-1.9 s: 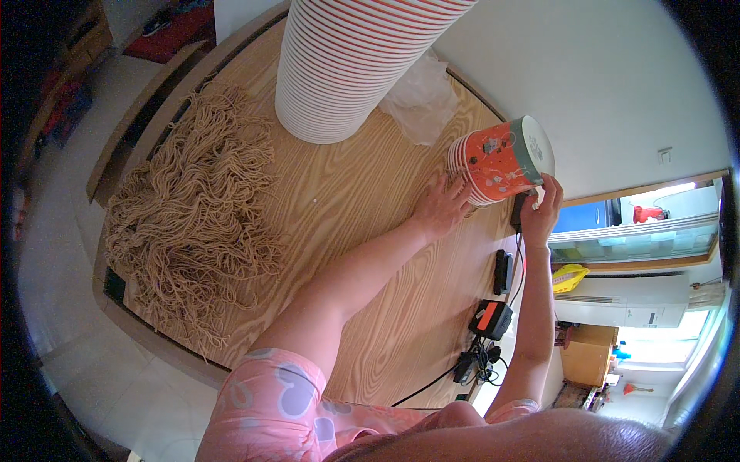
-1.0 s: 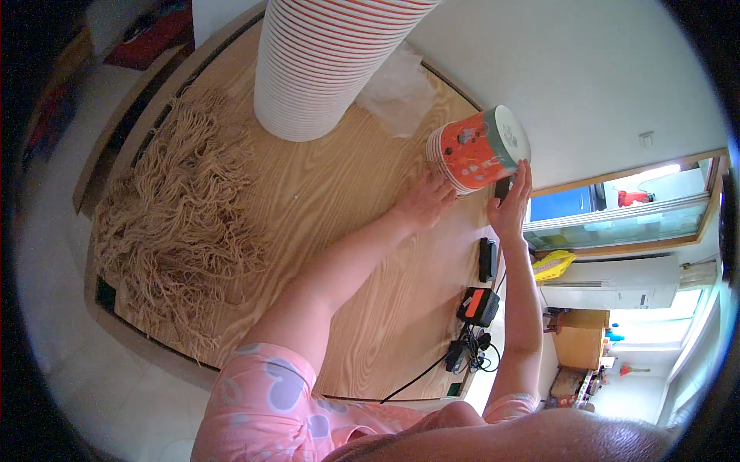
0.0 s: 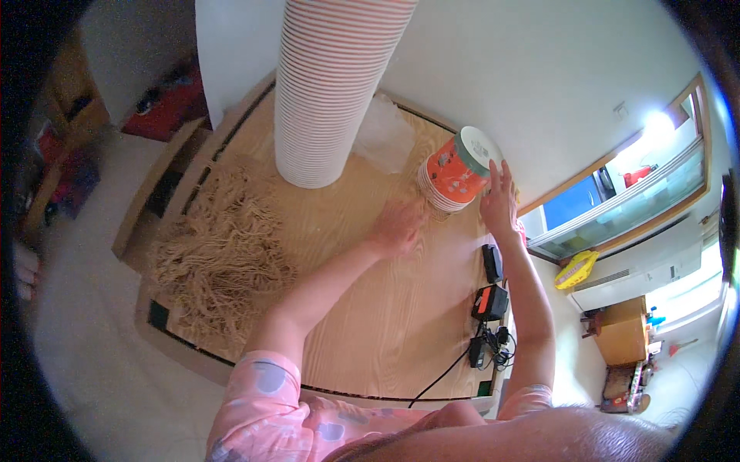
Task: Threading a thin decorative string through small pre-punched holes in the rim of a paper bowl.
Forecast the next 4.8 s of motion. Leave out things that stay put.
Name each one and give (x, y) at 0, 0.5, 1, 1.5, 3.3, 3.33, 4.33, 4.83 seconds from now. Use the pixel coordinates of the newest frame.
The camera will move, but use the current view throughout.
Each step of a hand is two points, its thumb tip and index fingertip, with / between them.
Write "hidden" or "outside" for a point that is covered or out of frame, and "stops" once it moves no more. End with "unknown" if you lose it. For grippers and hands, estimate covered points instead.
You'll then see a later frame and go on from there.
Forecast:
orange paper bowl with white interior: hidden outside outside outside outside outside (414, 219) (406, 392)
left hand: (419, 231)/(428, 214) outside outside (309, 12)/outside outside outside (406, 231)/(406, 223) (351, 423)/(360, 422)
right hand: (492, 194)/(496, 162) (450, 72)/(441, 30) (417, 54)/(417, 14) (421, 56)/(417, 13) (527, 4)/outside (547, 16)/outside (426, 315)/(441, 295) (447, 371)/(460, 354)

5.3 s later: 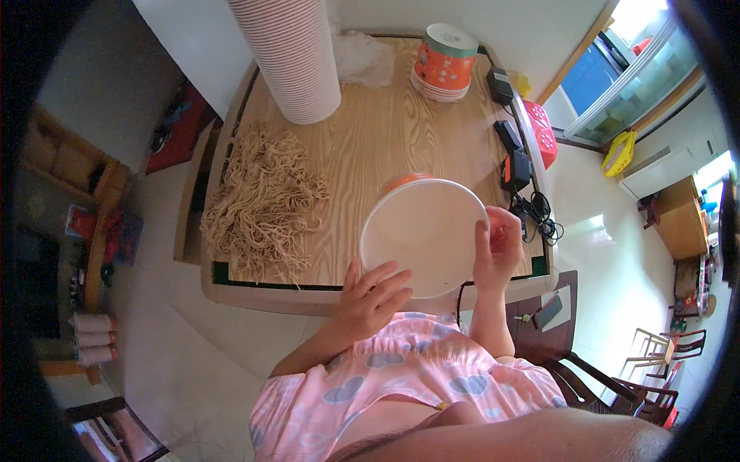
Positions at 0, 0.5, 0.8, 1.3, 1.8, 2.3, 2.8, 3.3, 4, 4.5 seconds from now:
orange paper bowl with white interior: (424, 237) (421, 221) stops
thin tan string: hidden hidden hidden hidden (280, 215) (258, 211) (413, 281) (399, 293) (398, 288) (395, 272)
left hand: (400, 298)/(403, 293) (323, 241)/(320, 238) (294, 240)/(290, 239) (275, 218)/(273, 214) (273, 215)/(269, 216) (258, 213)/(257, 210) (398, 295)/(397, 290) (397, 324)/(395, 320) (397, 296)/(401, 278) (386, 277)/(384, 265)
right hand: (481, 224)/(488, 208) (465, 212)/(467, 192) (495, 216)/(497, 205) (498, 227)/(499, 216) (492, 231)/(493, 220) (459, 248)/(450, 237) (426, 251)/(407, 261) (422, 262)/(408, 273) (399, 285)/(388, 296) (410, 275)/(412, 275)

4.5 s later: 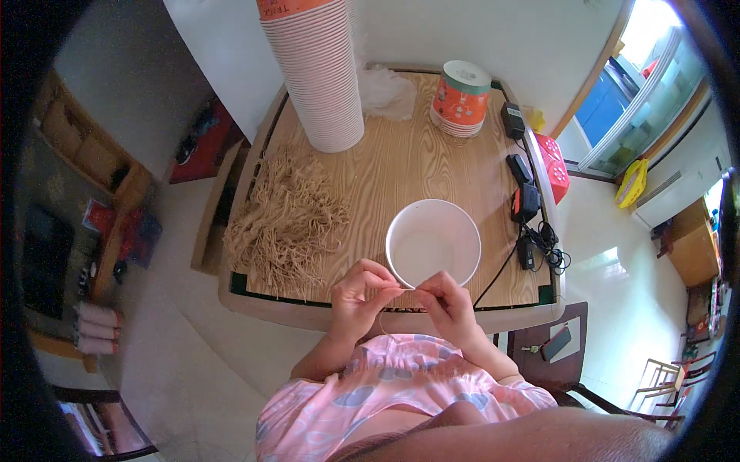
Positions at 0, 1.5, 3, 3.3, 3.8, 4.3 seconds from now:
thin tan string: (406, 290) (430, 280) (425, 277) (424, 273) (429, 278) (428, 280)
left hand: (397, 293)/(395, 282) (424, 286)/(425, 286) (421, 283)/(418, 282) (416, 277)/(415, 276) (422, 284)/(421, 280) (422, 285)/(421, 279)
right hand: (419, 294)/(421, 294) (436, 282)/(435, 276) (456, 265)/(453, 281) (429, 278)/(425, 273) (433, 280)/(435, 277) (437, 277)/(441, 278)

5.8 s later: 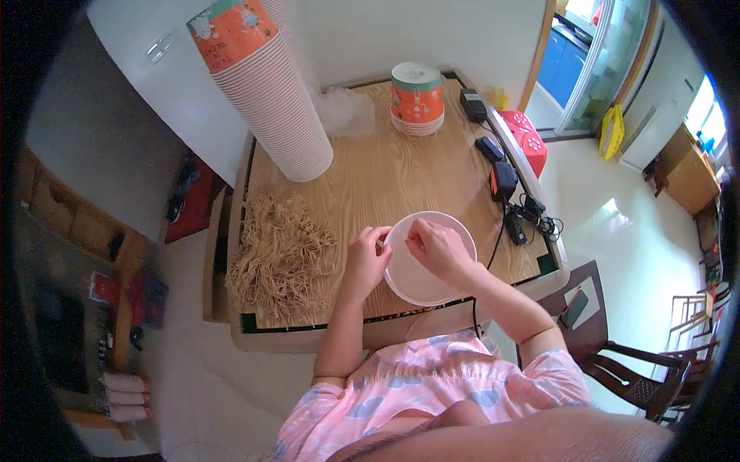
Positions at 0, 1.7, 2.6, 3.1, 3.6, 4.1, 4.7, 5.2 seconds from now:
orange paper bowl with white interior: (428, 261) (431, 260) (438, 259) (450, 268) (447, 292) (439, 294) stops
thin tan string: (421, 314) (376, 253) (376, 257) (412, 230) (428, 239) (422, 240) (425, 238) (420, 233)
left hand: (390, 245)/(391, 231) (382, 233)/(383, 234) (385, 222)/(387, 227) (407, 217)/(409, 218) (424, 234)/(421, 242) (417, 238)/(419, 235) (425, 234)/(423, 236) (419, 237)/(418, 239)
right hand: (412, 240)/(420, 236) (384, 267)/(379, 257) (372, 284)/(370, 275) (411, 226)/(416, 226) (428, 228)/(431, 230) (424, 225)/(425, 228) (425, 210)/(437, 223) (430, 218)/(427, 212)

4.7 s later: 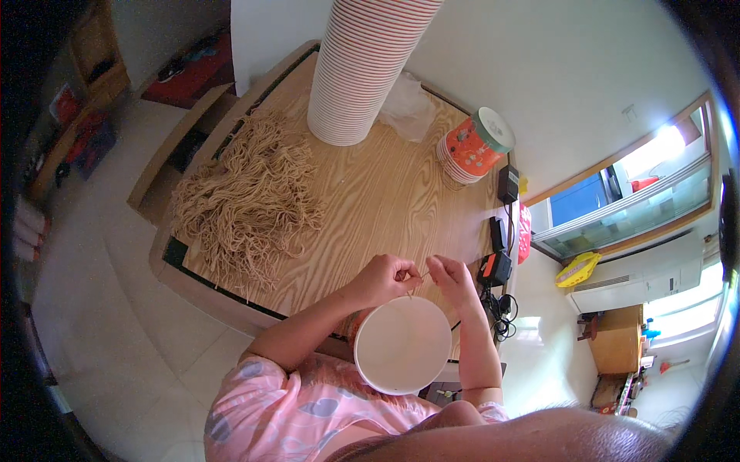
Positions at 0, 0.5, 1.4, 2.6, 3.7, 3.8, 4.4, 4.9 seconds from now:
orange paper bowl with white interior: (401, 344) (401, 345) (405, 341) (409, 338) (409, 330) stops
left hand: (420, 282)/(416, 281) (414, 282)/(409, 282) (415, 280)/(404, 283) (414, 287)/(420, 283) (426, 263)/(421, 264) (426, 263)/(421, 264) (430, 264)/(426, 265) (429, 270)/(424, 267)
right hand: (432, 259)/(433, 276) (436, 273)/(437, 265) (431, 271)/(431, 274) (437, 274)/(437, 272) (427, 283)/(428, 276) (426, 283)/(428, 275) (432, 273)/(433, 270) (435, 272)/(436, 268)

